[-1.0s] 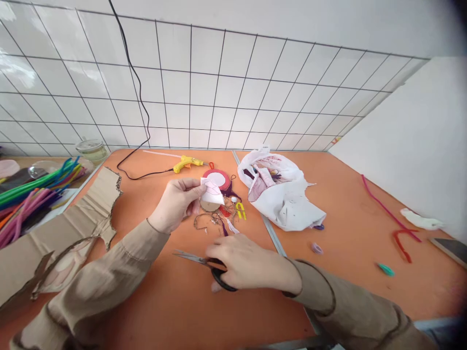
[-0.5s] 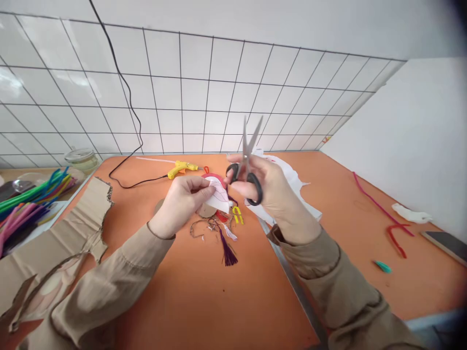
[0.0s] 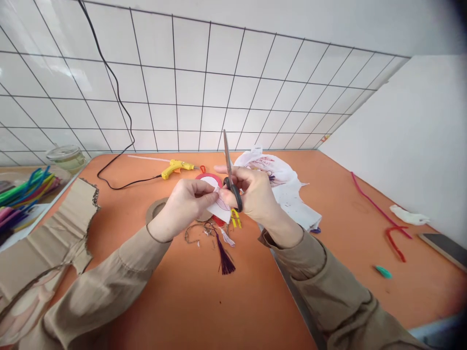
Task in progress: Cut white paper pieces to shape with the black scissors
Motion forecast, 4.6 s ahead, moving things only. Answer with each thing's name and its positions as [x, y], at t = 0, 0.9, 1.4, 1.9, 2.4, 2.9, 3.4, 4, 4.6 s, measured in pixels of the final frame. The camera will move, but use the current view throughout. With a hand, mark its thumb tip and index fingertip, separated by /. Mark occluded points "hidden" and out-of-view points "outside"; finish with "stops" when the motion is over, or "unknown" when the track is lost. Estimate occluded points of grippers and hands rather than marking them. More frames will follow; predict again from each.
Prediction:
black-handled scissors: [231, 178] [226, 184] [232, 184] [247, 175] [208, 241] [189, 287] [188, 296] stops
white paper piece: [220, 204] [216, 211] [218, 212] [222, 204] [160, 143] [181, 157] [205, 182] [205, 203] [197, 206]
right hand: [220, 192]/[211, 173] [219, 204]/[204, 179] [217, 204]/[211, 190] [220, 198]/[222, 186] [193, 263]/[197, 231] [199, 305]/[199, 289] [204, 320]/[200, 310] [206, 190]/[203, 193] [191, 203]/[197, 205]

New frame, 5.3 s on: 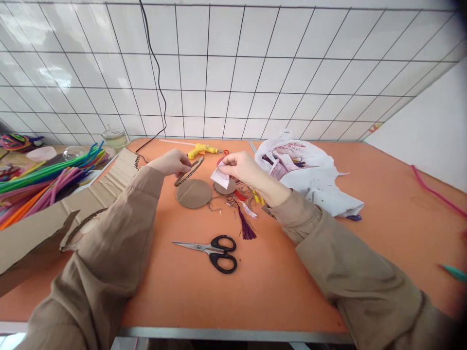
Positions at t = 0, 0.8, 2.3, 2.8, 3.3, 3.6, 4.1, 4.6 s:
white paper piece: [221, 176] [220, 175] [213, 168] [214, 164] [222, 158] [219, 158] [203, 176] [190, 192]
left hand: [189, 173]/[190, 174] [182, 169]/[179, 169] [216, 168]/[219, 159] [213, 164]/[214, 158] [218, 173]/[214, 172] [217, 171]/[213, 174] [202, 169]/[197, 166] [188, 184]/[188, 178]
right hand: [218, 169]/[222, 173] [218, 170]/[222, 174] [222, 161]/[222, 161] [220, 164]/[220, 167] [217, 158]/[219, 164] [215, 160]/[219, 166] [210, 176]/[216, 182] [206, 197]/[207, 201]

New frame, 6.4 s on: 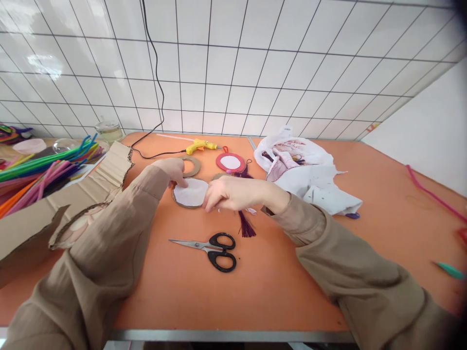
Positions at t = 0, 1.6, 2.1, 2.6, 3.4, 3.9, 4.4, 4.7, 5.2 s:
white paper piece: [190, 193] [218, 161] [217, 159] [217, 158] [181, 128] [189, 133] [193, 138] [194, 149] [201, 148]
cardboard ring: [187, 165] [187, 165] [187, 165] [187, 165] [187, 165] [186, 167] [199, 166] [221, 130] [202, 149]
large cardboard disc: [190, 195] [220, 165] [218, 161] [218, 160] [182, 131] [190, 136] [193, 142] [194, 152] [201, 153]
right hand: [221, 202]/[209, 216] [224, 150]/[228, 150] [220, 151]/[224, 154] [219, 159]/[221, 154] [199, 192]/[187, 172] [192, 196]/[184, 177] [208, 175]/[200, 178] [225, 148]/[214, 139] [216, 161]/[197, 157]

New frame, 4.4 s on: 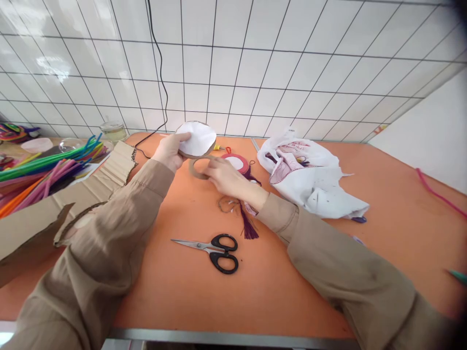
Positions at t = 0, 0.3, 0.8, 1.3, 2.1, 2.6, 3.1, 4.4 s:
white paper piece: [196, 138] [197, 149] [204, 148] [207, 149] [218, 151] [222, 144] [224, 144] [216, 156]
cardboard ring: [202, 166] [224, 130] [204, 149] [207, 150] [217, 151] [222, 144] [224, 143] [216, 157]
large cardboard disc: [196, 142] [197, 153] [204, 154] [207, 154] [217, 153] [222, 145] [224, 141] [216, 159]
left hand: [190, 134]/[185, 127] [192, 144]/[189, 138] [190, 137]/[204, 137] [193, 133]/[206, 138] [204, 126]/[215, 136] [216, 143]/[215, 138] [213, 148]/[208, 145] [209, 146]/[214, 148]
right hand: [211, 175]/[202, 178] [228, 148]/[218, 140] [219, 162]/[200, 157] [220, 166]/[203, 164] [234, 135]/[231, 152] [241, 136]/[233, 148] [242, 138]/[233, 142] [224, 152]/[232, 159]

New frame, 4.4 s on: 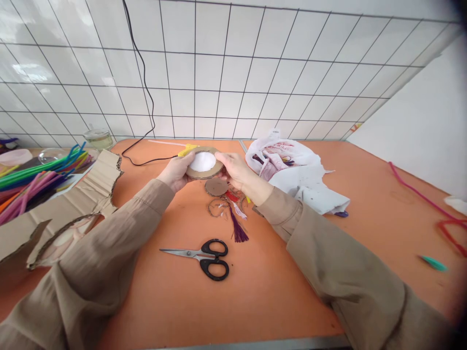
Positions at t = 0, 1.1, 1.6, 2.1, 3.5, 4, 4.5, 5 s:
white paper piece: [204, 161] [205, 157] [207, 154] [202, 156] [204, 162] [203, 166] [209, 156] [213, 158]
cardboard ring: [204, 162] [205, 157] [206, 154] [202, 156] [204, 162] [203, 166] [209, 156] [213, 158]
large cardboard disc: [204, 164] [205, 158] [206, 152] [202, 157] [204, 164] [203, 167] [209, 158] [213, 159]
left hand: [196, 152]/[202, 153] [203, 145]/[200, 148] [206, 148]/[203, 148] [194, 138]/[202, 146] [203, 153]/[204, 156] [204, 155]/[203, 157] unknown
right hand: [211, 157]/[219, 163] [210, 164]/[211, 157] [209, 160]/[216, 157] [208, 154]/[213, 158] [204, 166]/[208, 162] [207, 155]/[208, 165] [216, 148]/[214, 155] [221, 143]/[216, 152]

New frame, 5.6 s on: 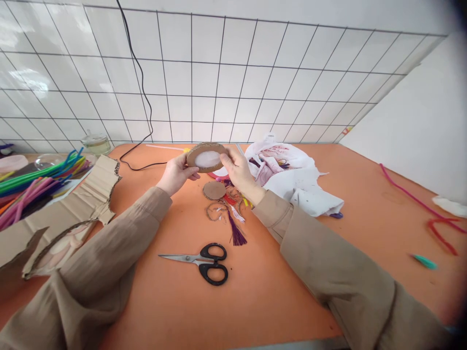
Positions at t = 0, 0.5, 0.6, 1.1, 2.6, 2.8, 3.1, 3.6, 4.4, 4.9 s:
white paper piece: [207, 158] [208, 159] [207, 159] [207, 163] [204, 185] [202, 182] [201, 182] [177, 187] [178, 192] [178, 192]
cardboard ring: [207, 157] [208, 159] [207, 159] [207, 164] [204, 185] [201, 183] [200, 183] [177, 188] stops
large cardboard disc: [207, 157] [208, 159] [207, 160] [207, 166] [204, 188] [202, 185] [201, 185] [177, 191] [178, 195] [178, 195]
left hand: [202, 170]/[198, 162] [205, 159]/[200, 164] [203, 158]/[199, 163] [198, 161]/[200, 167] [205, 161]/[211, 166] [203, 159]/[210, 165] [202, 160]/[207, 165] [186, 172]/[179, 176] [176, 183]/[178, 180] [171, 181]/[174, 181]
right hand: [219, 152]/[216, 155] [217, 149]/[216, 160] [216, 150]/[217, 162] [214, 158]/[214, 163] [202, 153]/[207, 171] [202, 164]/[210, 174] [203, 164]/[207, 175] [211, 175]/[211, 181] [205, 184]/[201, 187] [205, 185]/[199, 187]

